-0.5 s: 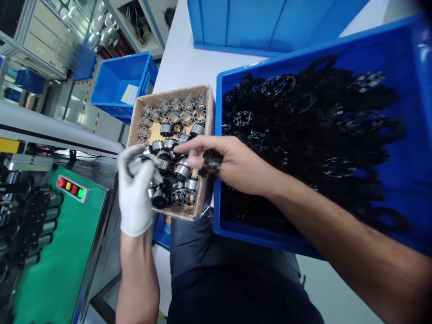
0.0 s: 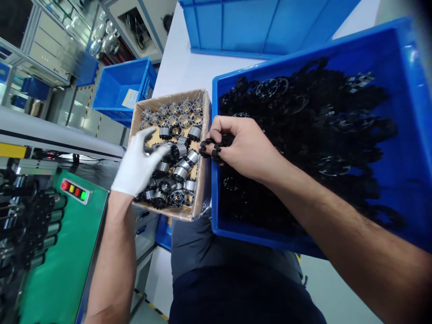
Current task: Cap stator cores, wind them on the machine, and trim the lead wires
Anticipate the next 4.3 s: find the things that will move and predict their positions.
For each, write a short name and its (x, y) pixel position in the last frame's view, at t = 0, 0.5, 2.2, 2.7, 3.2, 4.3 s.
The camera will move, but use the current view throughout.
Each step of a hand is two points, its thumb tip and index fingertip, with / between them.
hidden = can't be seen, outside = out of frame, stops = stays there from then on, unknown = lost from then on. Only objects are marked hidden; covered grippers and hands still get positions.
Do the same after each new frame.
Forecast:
bunch of black plastic end caps: (217, 148) (217, 144) (212, 164) (209, 166) (211, 167) (205, 177)
silver stator core: hidden (140, 135) (174, 165) (178, 165) (182, 165) hidden
black plastic end cap: (206, 148) (202, 142) (182, 164) (184, 164) (189, 163) (173, 160)
left hand: (159, 146)/(150, 128) (139, 145)/(139, 136) (162, 159)/(177, 145) unknown
right hand: (202, 149)/(219, 145) (197, 145)/(206, 132) (185, 159)/(178, 160) (188, 160)/(190, 167) (189, 162)/(185, 157) (177, 176)/(172, 149)

